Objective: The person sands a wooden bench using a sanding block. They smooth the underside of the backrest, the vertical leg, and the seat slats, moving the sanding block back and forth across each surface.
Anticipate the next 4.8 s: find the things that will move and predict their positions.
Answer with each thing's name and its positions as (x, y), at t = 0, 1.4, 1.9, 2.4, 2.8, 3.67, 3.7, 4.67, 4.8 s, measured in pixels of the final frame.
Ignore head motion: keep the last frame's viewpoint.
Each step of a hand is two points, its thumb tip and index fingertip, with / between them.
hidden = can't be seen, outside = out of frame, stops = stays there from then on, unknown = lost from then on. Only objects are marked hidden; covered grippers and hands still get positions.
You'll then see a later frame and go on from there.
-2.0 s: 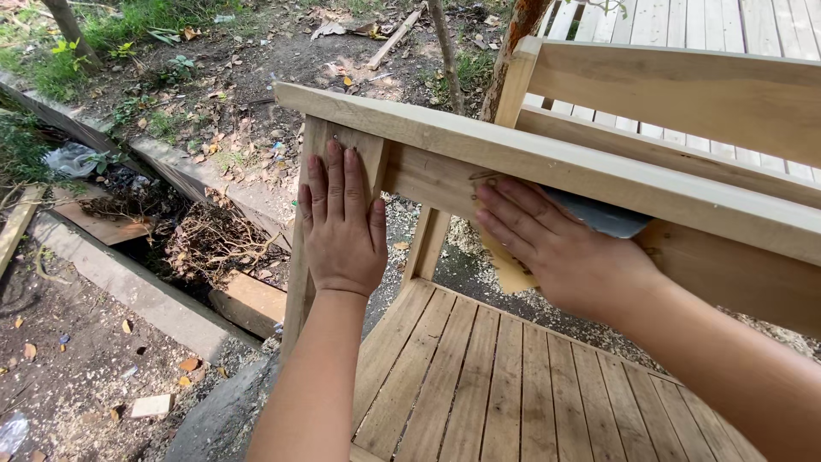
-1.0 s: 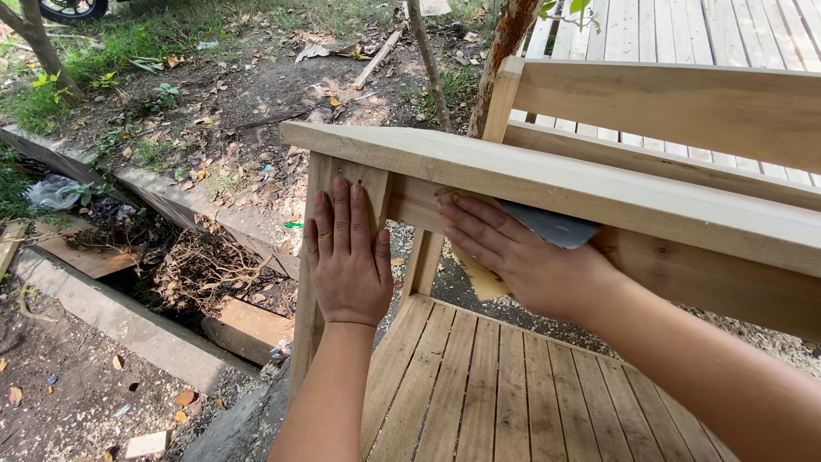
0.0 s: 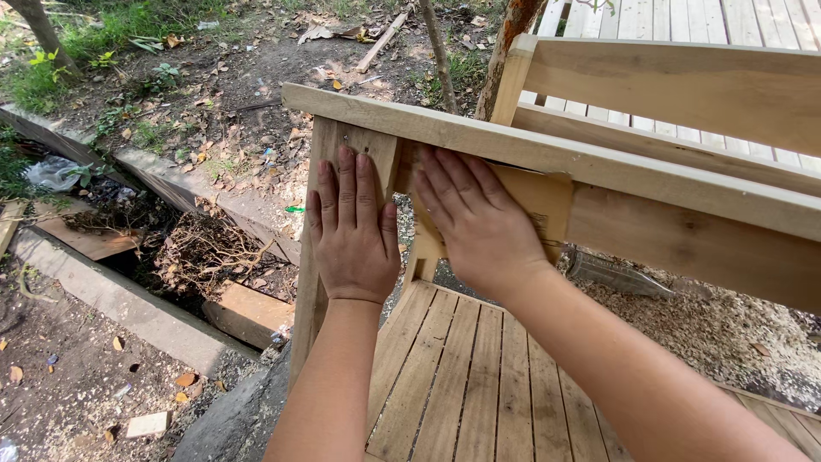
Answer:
tan sandpaper sheet: (490, 208) (603, 234) (537, 215) (571, 224) (770, 269) (689, 266) (657, 257) (556, 224) (710, 256)
left hand: (388, 202)/(359, 155) (430, 208)/(406, 161) stops
right hand: (446, 227)/(426, 168) (577, 264)/(550, 212) (515, 243)/(482, 191) (520, 245)/(507, 191) (658, 299)/(655, 237) (595, 279)/(586, 220) (574, 270)/(566, 211) (525, 247)/(494, 198) (619, 281)/(610, 220)

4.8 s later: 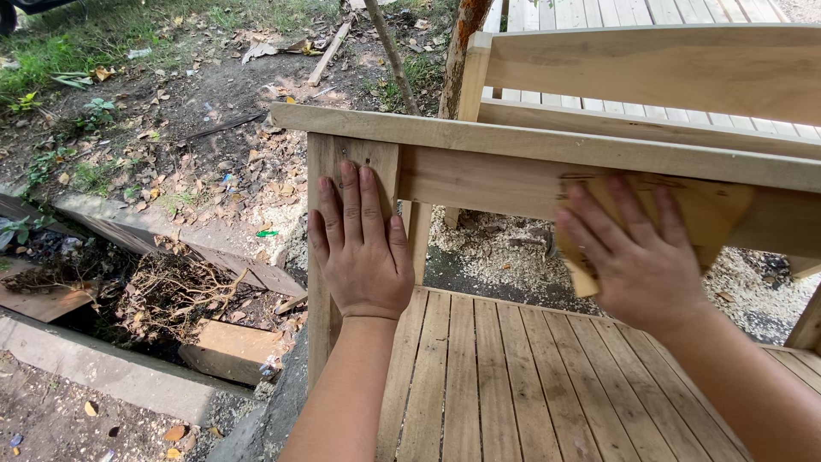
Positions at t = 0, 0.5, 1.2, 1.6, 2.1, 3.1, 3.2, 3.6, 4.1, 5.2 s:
tan sandpaper sheet: (648, 228) (486, 210) (489, 210) (596, 223) (394, 201) (394, 167) (397, 188) (384, 236) (380, 298) (389, 318)
left hand: (391, 217)/(362, 170) (391, 219)/(360, 172) (397, 221)/(367, 171) (389, 219)/(340, 177) (309, 238)/(281, 202) (255, 264)/(243, 242) (264, 263)/(252, 238) (277, 259)/(266, 234) (281, 265)/(273, 241) (299, 267)/(263, 236)
right hand: (573, 261)/(559, 205) (447, 235)/(419, 190) (451, 234)/(415, 193) (518, 235)/(530, 184) (353, 228)/(327, 175) (340, 203)/(329, 148) (345, 226)/(338, 162) (350, 265)/(319, 220) (354, 327)/(321, 281) (351, 340)/(321, 297)

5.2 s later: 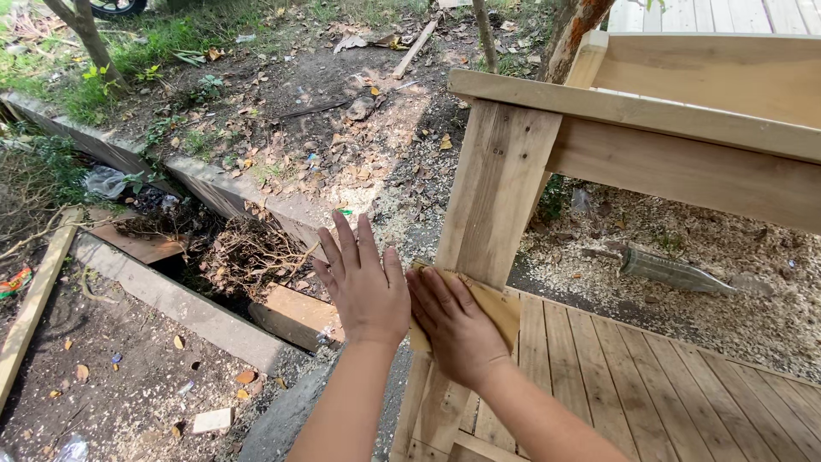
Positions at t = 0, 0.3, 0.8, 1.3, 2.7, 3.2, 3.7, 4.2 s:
tan sandpaper sheet: (466, 311) (525, 172) (518, 163) (493, 230) (510, 280) (507, 301) (495, 279) (511, 247)
left hand: (389, 248)/(359, 215) (398, 239)/(363, 199) (397, 236)/(363, 195) (397, 235)/(367, 195) (414, 236)/(389, 194) (420, 230)/(395, 189) stops
right hand: (425, 327)/(403, 280) (453, 194)/(473, 130) (454, 203)/(458, 138) (459, 249)/(439, 200) (457, 283)/(462, 231) (455, 308)/(466, 252) (447, 283)/(488, 234) (456, 239)/(500, 198)

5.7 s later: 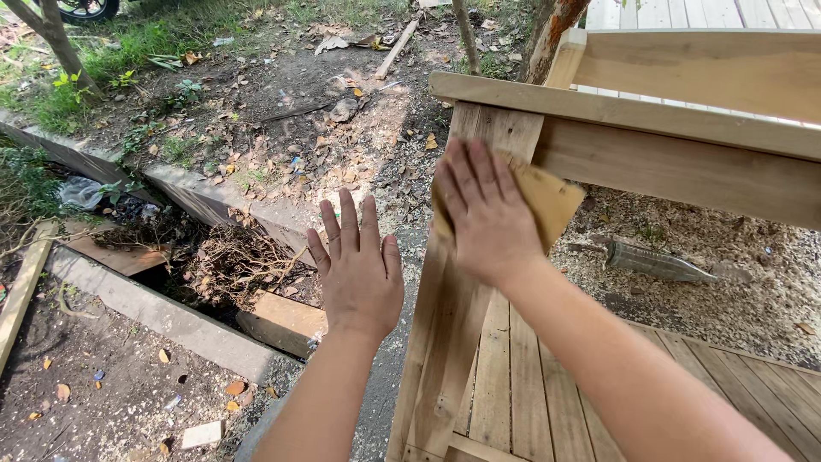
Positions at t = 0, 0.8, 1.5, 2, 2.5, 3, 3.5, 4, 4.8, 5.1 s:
tan sandpaper sheet: (508, 200) (496, 185) (511, 168) (459, 294) (449, 318) (501, 185) (499, 219) (490, 272) (532, 173) (452, 339)
left hand: (391, 237)/(364, 197) (400, 236)/(374, 196) (384, 237)/(356, 200) (381, 251)/(352, 214) (382, 251)/(354, 214) (377, 238)/(350, 200) (382, 239)/(355, 201) (380, 233)/(355, 195) (384, 250)/(356, 213) (382, 261)/(355, 225)
right hand: (434, 222)/(441, 155) (433, 223)/(436, 160) (445, 202)/(456, 129) (419, 316)/(396, 267) (406, 339)/(395, 289) (433, 206)/(452, 142) (431, 216)/(456, 161) (441, 281)/(438, 228) (447, 197)/(457, 138) (409, 361)/(400, 305)

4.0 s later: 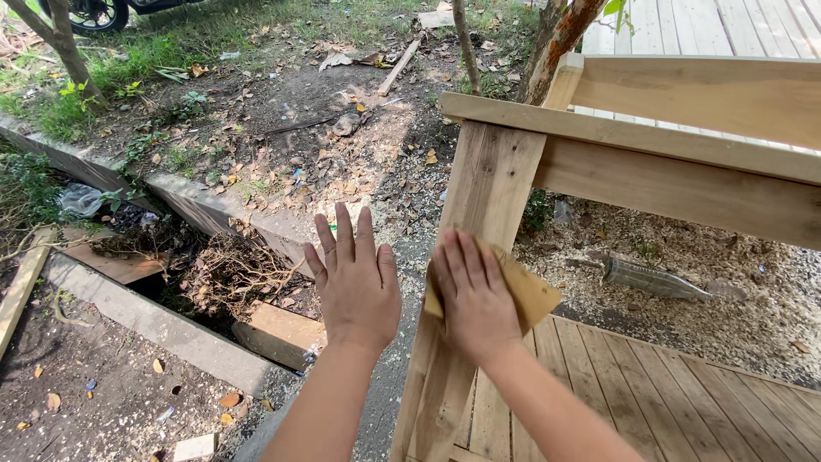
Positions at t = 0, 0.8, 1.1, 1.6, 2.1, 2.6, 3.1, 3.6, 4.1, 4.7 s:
tan sandpaper sheet: (491, 285) (532, 190) (453, 352) (508, 199) (471, 266) (436, 345) (488, 237) (500, 198) (453, 373) (457, 342)
left hand: (385, 246)/(361, 209) (388, 262)/(361, 226) (385, 274)/(359, 238) (388, 265)/(362, 229) (379, 256)/(353, 219) (389, 254)/(363, 215) (391, 247)/(366, 210) (392, 239)/(365, 202) (399, 279)/(375, 244) (400, 275)/(375, 243)
right hand: (443, 294)/(440, 242) (449, 211)/(460, 155) (410, 373)/(401, 318) (429, 210)/(449, 151) (412, 288)/(405, 240) (390, 370)/(380, 325) (431, 262)/(427, 219) (444, 231)/(455, 176) (417, 406)/(390, 366) (422, 368)/(411, 318)

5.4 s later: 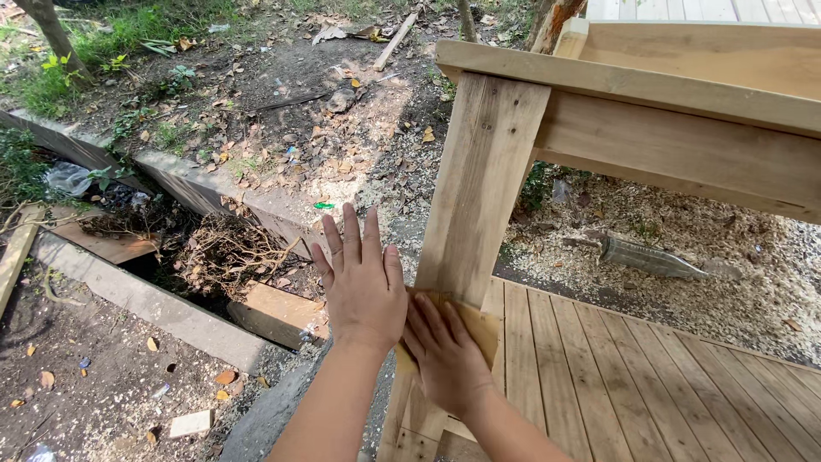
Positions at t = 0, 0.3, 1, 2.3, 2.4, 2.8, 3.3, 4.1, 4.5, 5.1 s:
tan sandpaper sheet: (449, 331) (488, 200) (469, 256) (451, 359) (465, 294) (459, 273) (467, 260) (460, 284) (417, 435) (427, 404)
left hand: (391, 247)/(366, 209) (390, 235)/(366, 196) (403, 237)/(379, 199) (401, 252)/(375, 213) (401, 257)/(374, 218) (402, 283)/(376, 245) (379, 334)/(349, 297) (376, 373)/(343, 338) (368, 391)/(337, 358) (374, 393)/(345, 358)
right hand: (409, 359)/(397, 305) (427, 226)/(442, 171) (422, 291)/(423, 231) (415, 382)/(401, 335) (427, 323)/(417, 269) (415, 291)/(422, 238) (416, 285)/(423, 229) (418, 304)/(422, 258) outside/(373, 419) (387, 428)/(382, 381)

